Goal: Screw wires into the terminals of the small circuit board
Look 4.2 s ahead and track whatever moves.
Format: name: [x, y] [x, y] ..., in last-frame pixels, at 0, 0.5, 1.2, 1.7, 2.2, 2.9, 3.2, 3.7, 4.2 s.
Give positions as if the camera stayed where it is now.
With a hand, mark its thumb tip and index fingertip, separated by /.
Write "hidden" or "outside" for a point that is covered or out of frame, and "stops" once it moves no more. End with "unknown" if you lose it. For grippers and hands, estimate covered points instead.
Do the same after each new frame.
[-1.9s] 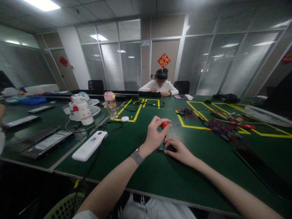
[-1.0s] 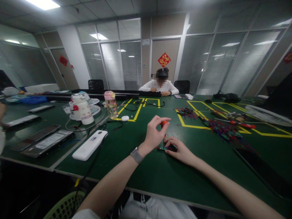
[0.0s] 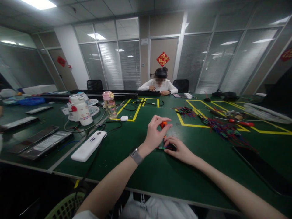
left hand: [170, 124]/[171, 121] [167, 121]/[170, 118] [169, 123]/[170, 121] [171, 125]/[170, 122] [171, 125]/[171, 122] [172, 127]/[168, 123] [168, 121]/[171, 116] [167, 122]/[172, 114] [165, 119]/[174, 121]

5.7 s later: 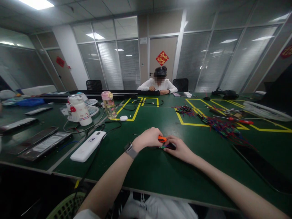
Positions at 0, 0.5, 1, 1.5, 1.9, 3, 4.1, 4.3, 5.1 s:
orange and black screwdriver: [160, 139] [163, 143] [164, 143] [157, 137] [157, 136] [160, 141] [154, 131] [154, 128] [157, 137]
left hand: [162, 144]/[161, 143] [164, 148]/[162, 145] [165, 149]/[162, 143] [158, 145]/[156, 143] [159, 143]/[157, 141] [160, 150]/[159, 145] [158, 137]/[157, 134] [158, 133]/[157, 132] [160, 148]/[159, 140]
right hand: [165, 149]/[165, 148] [164, 149]/[164, 147] [164, 149]/[164, 147] [164, 149]/[164, 148] [165, 148]/[165, 148] [166, 147]/[166, 148] [168, 143]/[166, 143] [167, 140]/[164, 141] [163, 147]/[160, 144]

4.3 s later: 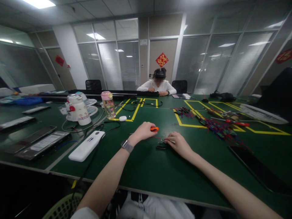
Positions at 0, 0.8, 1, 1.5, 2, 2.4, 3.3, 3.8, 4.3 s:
orange and black screwdriver: [153, 129] [155, 138] [155, 135] [154, 134] [154, 133] [155, 133] [168, 149] [176, 162] [177, 165]
small circuit board with wires and black part: [162, 145] [164, 144] [164, 145] [162, 143] [163, 139] [163, 133] [174, 116] [176, 113] [175, 112]
left hand: [157, 133]/[156, 132] [159, 149]/[157, 141] [159, 146]/[156, 139] [160, 143]/[157, 136] [160, 142]/[157, 136] [161, 140]/[158, 135] [172, 154]/[168, 151] [179, 168]/[172, 163] [180, 169]/[173, 163]
right hand: [165, 141]/[163, 142] [162, 147]/[159, 145] [163, 149]/[160, 145] [160, 147]/[159, 144] [160, 141]/[159, 140] [164, 134]/[164, 133] [174, 117]/[175, 117] [176, 115]/[177, 114] [174, 114]/[176, 114]

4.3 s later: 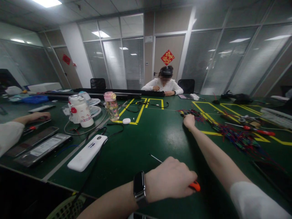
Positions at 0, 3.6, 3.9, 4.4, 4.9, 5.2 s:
orange and black screwdriver: [192, 185] hidden [164, 135] [168, 137] [170, 138] [170, 139]
small circuit board with wires and black part: hidden [213, 128] [167, 150] [166, 153] stops
right hand: [182, 117]/[184, 117] [213, 130]/[212, 129] [170, 152]/[169, 151] [168, 155]/[167, 155] stops

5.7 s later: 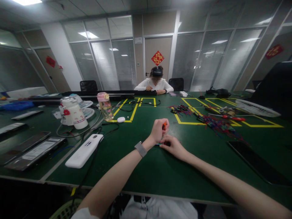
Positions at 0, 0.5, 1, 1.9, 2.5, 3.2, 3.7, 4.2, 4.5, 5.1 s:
orange and black screwdriver: [163, 128] [162, 127] [157, 127] [163, 127] [165, 130] [159, 128] [162, 129] [159, 128] stops
left hand: [166, 119]/[165, 128] [165, 115]/[164, 125] [158, 111]/[158, 117] [166, 115]/[170, 120] [170, 122]/[173, 122] [163, 119]/[164, 118] [165, 119]/[170, 117] [160, 118]/[166, 114] [165, 121]/[166, 118] [163, 120]/[165, 116]

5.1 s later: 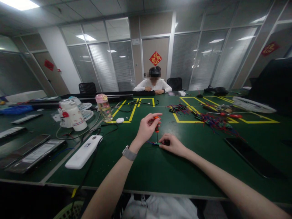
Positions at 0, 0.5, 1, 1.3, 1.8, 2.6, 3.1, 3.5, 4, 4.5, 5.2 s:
left hand: [160, 119]/[162, 116] [160, 119]/[163, 114] [156, 116]/[162, 114] [159, 119]/[161, 116] [158, 118]/[162, 113] [165, 122]/[169, 118] [164, 121]/[170, 118] [167, 122]/[168, 121] [167, 123]/[167, 121] [163, 121]/[168, 116] [162, 122]/[164, 115]

